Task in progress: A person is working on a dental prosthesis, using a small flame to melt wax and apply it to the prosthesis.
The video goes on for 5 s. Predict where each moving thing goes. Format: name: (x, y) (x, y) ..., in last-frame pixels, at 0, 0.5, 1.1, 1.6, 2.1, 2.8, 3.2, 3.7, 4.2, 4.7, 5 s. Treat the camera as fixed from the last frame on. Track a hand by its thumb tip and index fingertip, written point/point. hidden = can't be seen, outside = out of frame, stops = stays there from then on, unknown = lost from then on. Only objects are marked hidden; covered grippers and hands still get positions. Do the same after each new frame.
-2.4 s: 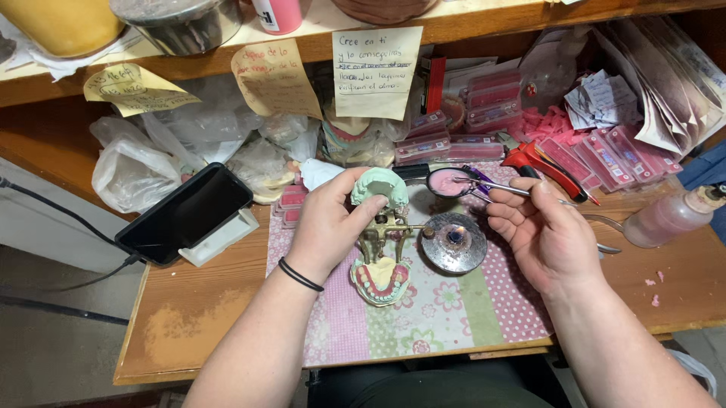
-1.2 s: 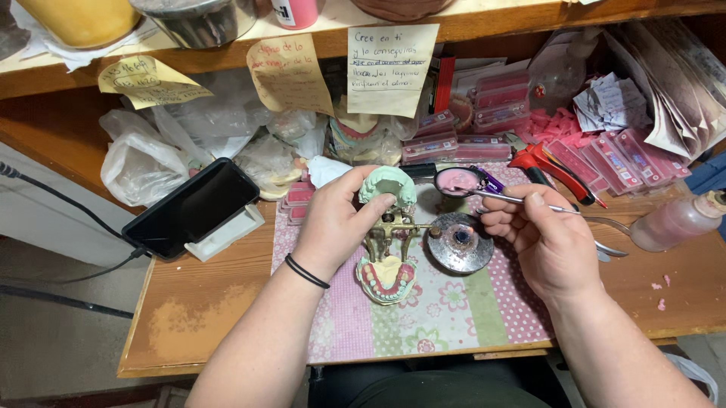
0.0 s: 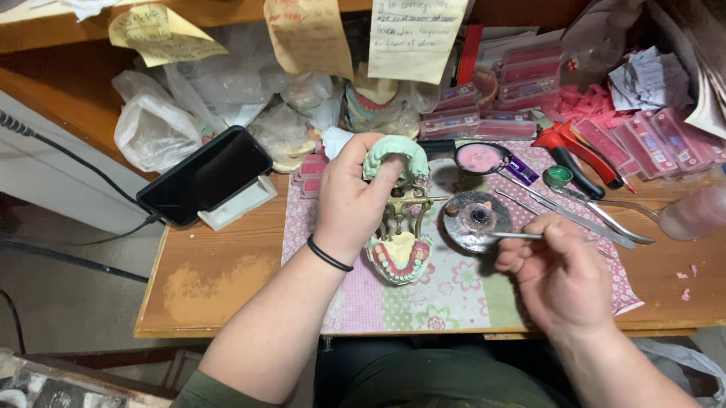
metal wax spatula: (531, 236) (498, 277) (496, 282) (533, 261) (547, 246) (542, 242) (535, 238) (528, 236) (558, 250) stops
left hand: (397, 159)/(391, 146) (395, 156)/(391, 146) (389, 154)/(387, 145) (393, 156)/(389, 144) (412, 171)/(414, 155) (427, 196)/(414, 145) (346, 211)/(335, 227) (343, 245)/(339, 250) (408, 251)/(392, 252) (425, 258)/(397, 250) (401, 272)/(386, 249)
right hand: (548, 230)/(534, 231) (506, 284)/(490, 276) (502, 296)/(483, 288) (545, 277)/(520, 266) (558, 255)/(546, 245) (540, 251)/(540, 238) (546, 250)/(544, 242) (544, 251)/(540, 250) (480, 286)/(474, 272) (429, 262)/(419, 254) (431, 258)/(421, 247)

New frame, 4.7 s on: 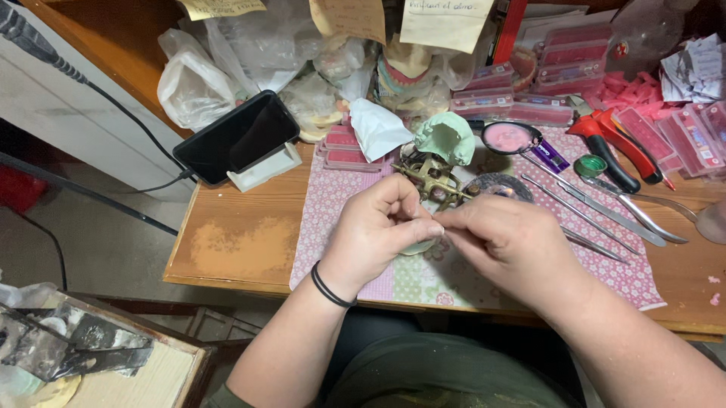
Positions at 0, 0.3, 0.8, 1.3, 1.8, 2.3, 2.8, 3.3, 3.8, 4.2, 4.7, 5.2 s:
dental articulator with plaster casts: (432, 179) (432, 179) (425, 186) (424, 184) (424, 183) (424, 184) (424, 184) (429, 182) (428, 184) (425, 195) (418, 202) (424, 230)
left hand: (440, 229)/(413, 219) (415, 241)/(402, 218) (413, 256)/(406, 242) (410, 254)/(405, 243) (410, 254)/(404, 242) (411, 252)/(405, 241) (411, 253)/(406, 239) (431, 248)/(421, 225) (434, 252)/(416, 216) (453, 132)/(433, 80) (430, 154)/(423, 145) (428, 233)/(425, 195)
right hand: (444, 233)/(435, 224) (446, 232)/(438, 221) (436, 234)/(432, 228) (439, 235)/(427, 218) (431, 224)/(418, 231) (429, 224)/(421, 236) (442, 227)/(420, 222) (447, 241)/(437, 223) (440, 256)/(438, 219) (408, 269)/(447, 240) (415, 262)/(439, 222) (416, 280)/(442, 245)

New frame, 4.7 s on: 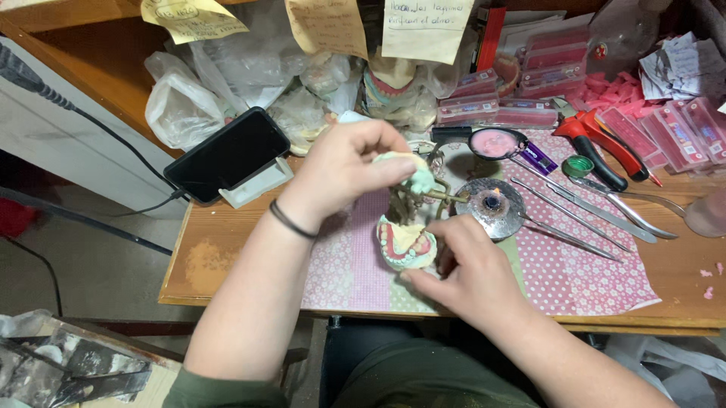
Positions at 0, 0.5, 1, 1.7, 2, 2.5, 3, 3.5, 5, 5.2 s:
dental articulator with plaster casts: (407, 211) (414, 238) (420, 247) (419, 251) (416, 247) stops
left hand: (415, 164)/(409, 155) (417, 242)/(412, 204) (438, 324)/(417, 210) (434, 281)/(413, 215) (428, 279)/(398, 225) (429, 275)/(394, 222) (429, 275)/(393, 228) (431, 282)/(391, 223) (424, 274)/(388, 232) (424, 275)/(387, 231)
right hand: (408, 270)/(430, 229) (410, 289)/(433, 252) (422, 287)/(442, 252) (433, 289)/(434, 255) (420, 300)/(432, 248) (415, 303)/(437, 246) (414, 306)/(436, 244) (414, 303)/(436, 239) stops

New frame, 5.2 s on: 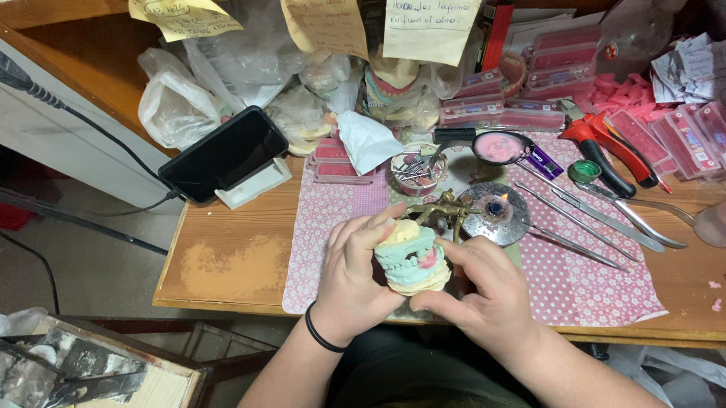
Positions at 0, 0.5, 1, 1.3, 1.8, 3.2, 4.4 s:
dental articulator with plaster casts: (416, 249) (416, 248) (409, 245) (410, 245) (408, 244) (391, 243) (395, 240)
left hand: (428, 279)/(389, 234) (428, 275)/(389, 230) (422, 292)/(379, 223) (423, 282)/(382, 223) (420, 279)/(381, 223) (411, 265)/(357, 209) (412, 264)/(378, 205)
right hand: (415, 307)/(437, 242) (414, 303)/(434, 239) (424, 287)/(435, 245) (432, 286)/(437, 247) (432, 281)/(435, 245) (424, 265)/(415, 237) (423, 264)/(415, 234)

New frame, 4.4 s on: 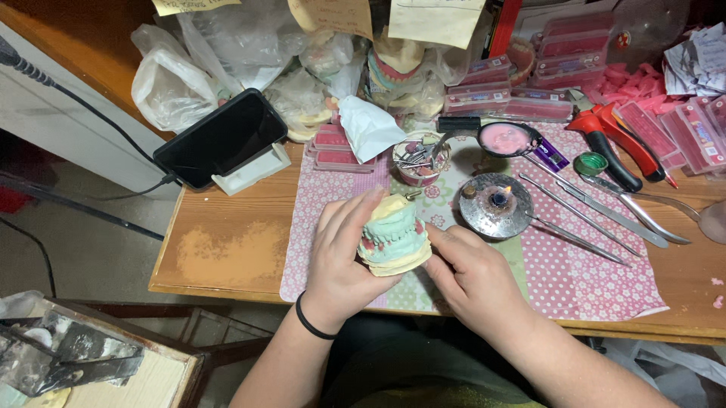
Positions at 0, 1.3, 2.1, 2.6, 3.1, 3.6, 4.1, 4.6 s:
left hand: (412, 255)/(379, 195) (414, 257)/(383, 206) (413, 255)/(386, 206) (404, 259)/(399, 199) (401, 260)/(410, 196) (410, 252)/(408, 197) (412, 257)/(374, 208) (416, 268)/(363, 221)
right hand: (423, 256)/(415, 225) (424, 259)/(417, 227) (424, 257)/(417, 227) (423, 248)/(413, 226) (423, 244)/(426, 249) (424, 252)/(427, 250) (435, 255)/(426, 231) (428, 265)/(424, 236)

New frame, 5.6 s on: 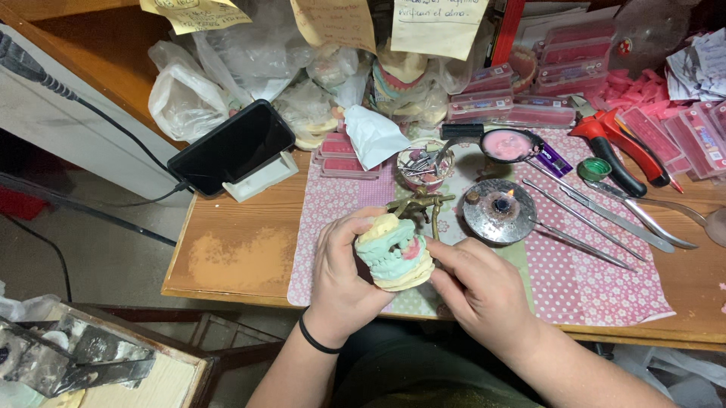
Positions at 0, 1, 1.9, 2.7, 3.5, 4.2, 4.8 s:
dental articulator with plaster casts: (399, 244) (400, 243) (397, 219) (414, 216) stops
metal wax spatula: (582, 246) (582, 246) (582, 246) (582, 246) (582, 246) (582, 246) (569, 233)
plastic squeeze bottle torch: (717, 227) (717, 227) outside (472, 275) (613, 228) outside outside
left hand: (417, 272)/(370, 228) (411, 265)/(379, 226) (419, 247)/(376, 206) (428, 238)/(405, 209) (431, 249)/(393, 207) (421, 240)/(384, 202) (423, 240)/(386, 199)
right hand: (431, 271)/(425, 240) (436, 265)/(429, 232) (672, 220)/outside (449, 306)/(466, 252) (573, 247)/(610, 201) outside (580, 251)/(587, 259)

